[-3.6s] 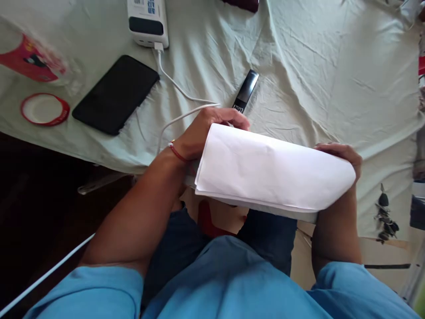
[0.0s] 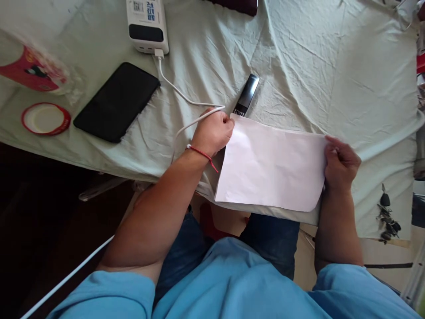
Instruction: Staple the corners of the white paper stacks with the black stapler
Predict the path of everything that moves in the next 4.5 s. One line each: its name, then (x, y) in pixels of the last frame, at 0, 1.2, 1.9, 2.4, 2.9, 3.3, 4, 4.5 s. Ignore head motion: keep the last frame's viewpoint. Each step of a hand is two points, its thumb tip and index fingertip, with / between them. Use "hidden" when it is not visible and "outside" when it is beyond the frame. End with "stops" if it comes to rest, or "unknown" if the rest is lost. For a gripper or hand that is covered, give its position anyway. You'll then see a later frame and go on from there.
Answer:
white paper stack: (274, 165) (272, 163) (269, 175) (271, 172) (274, 164) (284, 143) (281, 144) (280, 144)
left hand: (231, 121)/(227, 133) (239, 100)/(224, 116) (231, 111)/(224, 120) (235, 133)/(235, 136) (245, 117)/(231, 126) (244, 124)/(235, 132) (248, 118)/(235, 132) (252, 121)/(238, 135)

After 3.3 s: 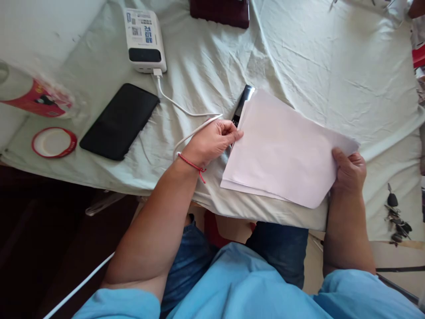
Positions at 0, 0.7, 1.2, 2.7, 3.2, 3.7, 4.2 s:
white paper stack: (284, 149) (281, 150) (279, 150) (284, 178) stops
left hand: (243, 133)/(235, 142) (246, 127)/(235, 142) (251, 131)/(238, 145) (236, 137)/(237, 144) (235, 138)/(236, 142) (233, 138)/(237, 143) (236, 136)/(238, 143)
right hand: (331, 149)/(337, 146) (327, 147)/(327, 149) (329, 147)/(328, 149) (325, 152)/(325, 155) stops

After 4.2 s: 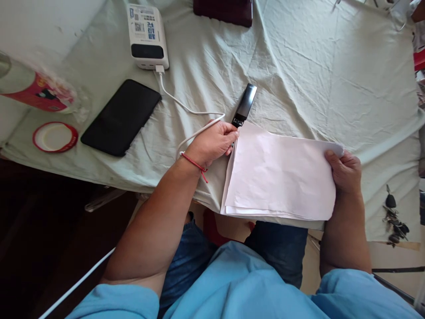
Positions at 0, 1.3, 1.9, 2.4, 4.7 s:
white paper stack: (282, 175) (280, 178) (280, 171) (278, 156) (281, 166)
left hand: (237, 135)/(239, 141) (263, 127)/(235, 143) (253, 135)/(240, 143) (255, 107)/(249, 119) (238, 133)/(231, 144)
right hand: (325, 151)/(323, 155) (318, 156)/(320, 156) (323, 157)/(326, 156) stops

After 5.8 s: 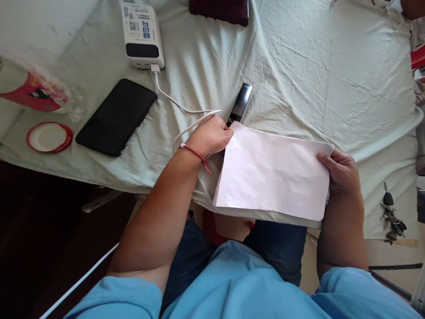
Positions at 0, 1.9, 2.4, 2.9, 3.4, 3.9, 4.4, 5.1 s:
white paper stack: (274, 172) (268, 168) (269, 167) (293, 174) (287, 149) (290, 143) (292, 137) (303, 133)
left hand: (227, 137)/(222, 140) (237, 109)/(224, 129) (238, 113)/(224, 135) (243, 150)/(237, 156) (261, 143)/(244, 148) (259, 149)/(249, 147) (260, 135)/(243, 149) (267, 152)/(250, 153)
right hand: (315, 155)/(315, 152) (309, 153)/(310, 157) (312, 154)/(312, 156) (337, 155)/(340, 158) (337, 148)/(340, 155) (330, 148)/(333, 147) (333, 143)/(335, 144) (339, 142)/(339, 144)

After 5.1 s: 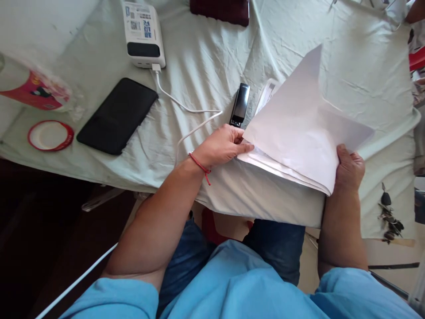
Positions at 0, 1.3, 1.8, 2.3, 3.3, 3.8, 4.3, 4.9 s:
white paper stack: (302, 133) (308, 131) (307, 149) (304, 147) (289, 139) (309, 125) (312, 141) (316, 150)
left hand: (266, 151)/(250, 152) (252, 142)/(247, 150) (261, 141)/(252, 131) (262, 139)/(250, 148) (261, 127)/(246, 141) (259, 124)/(247, 140) (256, 133)/(250, 136) (253, 146)/(252, 139)
right hand: (338, 142)/(338, 144) (348, 146)/(346, 144) unknown

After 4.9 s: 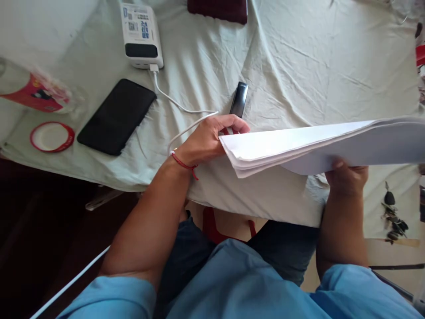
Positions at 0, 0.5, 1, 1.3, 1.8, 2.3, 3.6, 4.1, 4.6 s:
white paper stack: (315, 149) (297, 177) (300, 136) (286, 158) (282, 169) (277, 164) (279, 165) (278, 165) (284, 173)

